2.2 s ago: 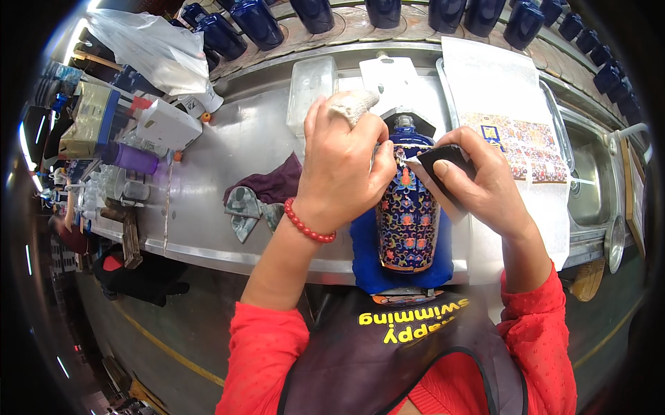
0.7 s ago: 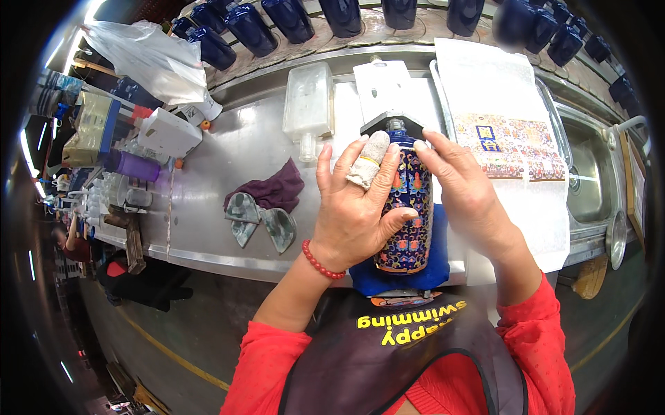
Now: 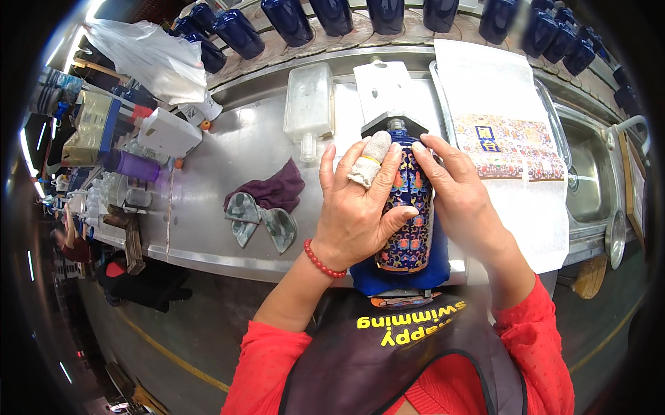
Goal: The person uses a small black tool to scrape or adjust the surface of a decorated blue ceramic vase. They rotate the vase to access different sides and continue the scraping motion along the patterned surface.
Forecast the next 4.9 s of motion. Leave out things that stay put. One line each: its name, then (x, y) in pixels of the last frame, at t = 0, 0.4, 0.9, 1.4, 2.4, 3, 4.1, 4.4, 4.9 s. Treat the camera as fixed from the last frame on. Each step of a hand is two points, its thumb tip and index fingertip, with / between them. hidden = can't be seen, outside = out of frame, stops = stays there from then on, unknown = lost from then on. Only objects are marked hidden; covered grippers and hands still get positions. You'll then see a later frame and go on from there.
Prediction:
small black scraper: hidden hidden hidden (440, 156) (466, 153) (495, 179) hidden hidden hidden
left hand: (419, 216)/(395, 150) (419, 215)/(395, 148) (419, 215)/(395, 147) (414, 199)/(391, 141) (389, 148)/(394, 136) (392, 140)/(386, 138) (404, 225)/(380, 162) (407, 230)/(382, 169) (409, 236)/(384, 170)
right hand: (442, 187)/(417, 148) (441, 186)/(414, 150) (445, 179)/(416, 145) (449, 170)/(434, 134) (460, 136)/(461, 123) (491, 163)/(491, 148) (448, 175)/(424, 149) (446, 171)/(421, 148) (437, 179)/(419, 157)

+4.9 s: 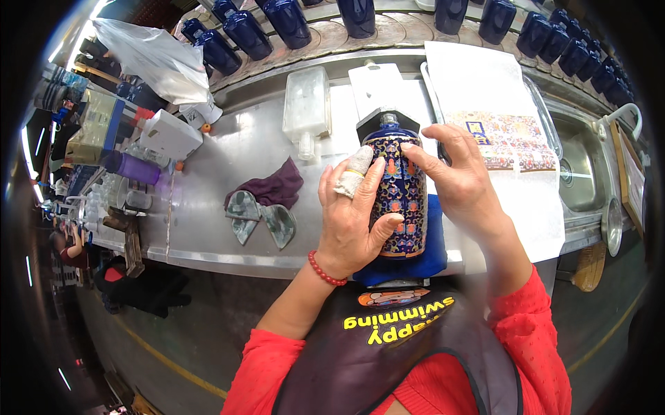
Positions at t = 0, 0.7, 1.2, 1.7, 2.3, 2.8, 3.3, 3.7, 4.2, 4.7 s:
left hand: (405, 222)/(379, 161) (405, 223)/(378, 161) (405, 208)/(390, 154) (402, 185)/(396, 145) (401, 183)/(395, 146) (397, 187)/(393, 148) (404, 202)/(387, 150) (409, 224)/(381, 156) (403, 238)/(385, 180) (389, 214)/(380, 193)
right hand: (429, 169)/(411, 147) (430, 165)/(409, 146) (449, 164)/(423, 139) (453, 183)/(434, 156) (447, 188)/(429, 160) (443, 186)/(425, 159) (418, 192)/(411, 153) (414, 202)/(409, 162) (439, 196)/(435, 156) (439, 189)/(433, 173)

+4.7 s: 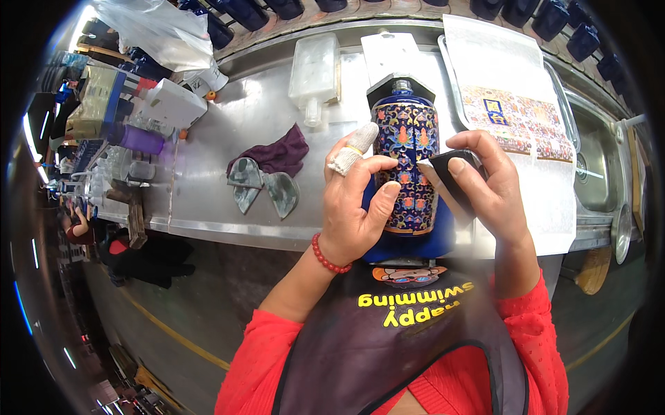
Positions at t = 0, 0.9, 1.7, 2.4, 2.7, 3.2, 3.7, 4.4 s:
small black scraper: (450, 178) (442, 180) (439, 176) (438, 173) (454, 173) (464, 175) (447, 166) hidden
left hand: (397, 187)/(389, 164) (394, 175)/(396, 157) (391, 168)/(386, 157) (392, 167)/(388, 154) (398, 160)/(393, 153) (425, 217)/(408, 162) (432, 233)/(410, 158) (407, 207)/(397, 147)
right hand: (453, 164)/(447, 147) (446, 164)/(442, 147) (445, 157)/(439, 141) (440, 157)/(435, 142) (457, 154)/(451, 139) (469, 162)/(461, 145) (429, 197)/(424, 153) (424, 203)/(423, 155)

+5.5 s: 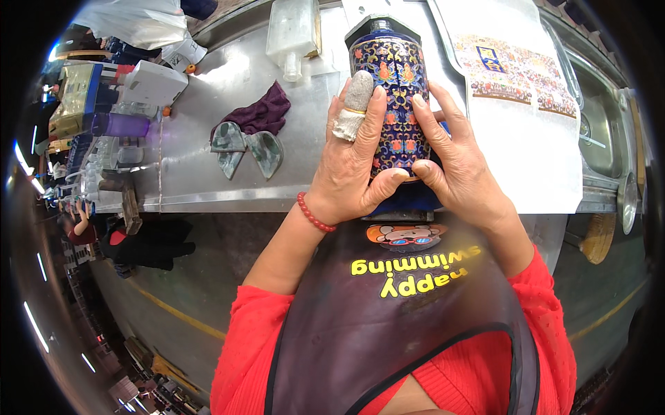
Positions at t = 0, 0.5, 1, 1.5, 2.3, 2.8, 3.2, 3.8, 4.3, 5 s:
left hand: (409, 181)/(380, 88) (404, 219)/(361, 122) (415, 234)/(396, 156) (415, 228)/(395, 154) (415, 197)/(375, 93) (409, 176)/(370, 72) (410, 164)/(374, 63) (415, 155)/(374, 55) (420, 151)/(377, 49) (415, 115)/(379, 40)
right hand: (409, 165)/(414, 100) (414, 181)/(420, 116) (413, 188)/(416, 123) (413, 186)/(416, 123) (405, 181)/(420, 100) (404, 168)/(418, 89) (402, 152)/(413, 75) (401, 139)/(411, 64) (405, 126)/(408, 56) (406, 121)/(410, 49)

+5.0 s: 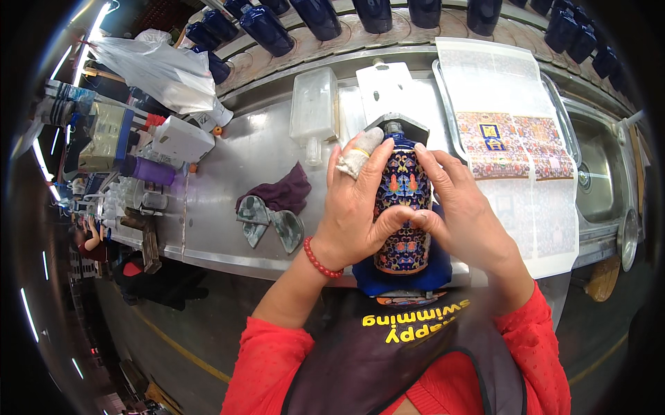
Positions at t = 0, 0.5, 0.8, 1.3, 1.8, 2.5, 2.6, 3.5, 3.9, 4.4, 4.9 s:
small black scraper: hidden hidden (473, 159) (463, 169) (459, 165) (451, 154) (449, 153) (448, 147) (448, 146) (449, 153) (442, 149)
left hand: (417, 218)/(390, 144) (398, 178)/(394, 151) (394, 172)/(395, 151) (405, 150)/(391, 137) (405, 148)/(386, 142) (389, 146)/(385, 140) (390, 148)/(385, 142) (392, 147)/(388, 137) (394, 148)/(389, 138) stops
right hand: (411, 217)/(417, 150) (440, 198)/(441, 133) (465, 163)/(463, 134) (462, 150)/(463, 136) (455, 146)/(457, 134) (445, 139)/(444, 127) (441, 138)/(441, 126) (438, 134)/(436, 127) (437, 135)/(439, 129) (441, 141)/(442, 135) (435, 147)/(436, 136)

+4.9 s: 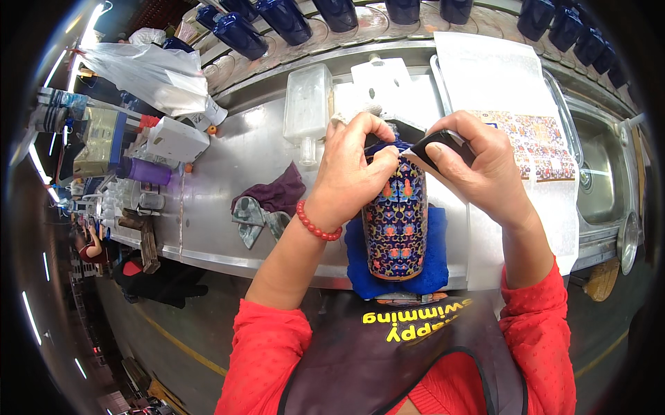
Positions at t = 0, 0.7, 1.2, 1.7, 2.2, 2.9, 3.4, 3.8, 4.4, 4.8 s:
small black scraper: (439, 153) (438, 153) (443, 160) (439, 159) (444, 161) (439, 160) (451, 163) (450, 163) (446, 164) (438, 161)
left hand: (391, 153)/(385, 140) (390, 154)/(386, 141) (383, 154)/(378, 140) (373, 157)/(374, 149) (391, 187)/(390, 155) (373, 163)/(383, 148) (379, 164)/(405, 150) (379, 159)/(403, 149) (367, 149)/(386, 142) (365, 153)/(377, 145)

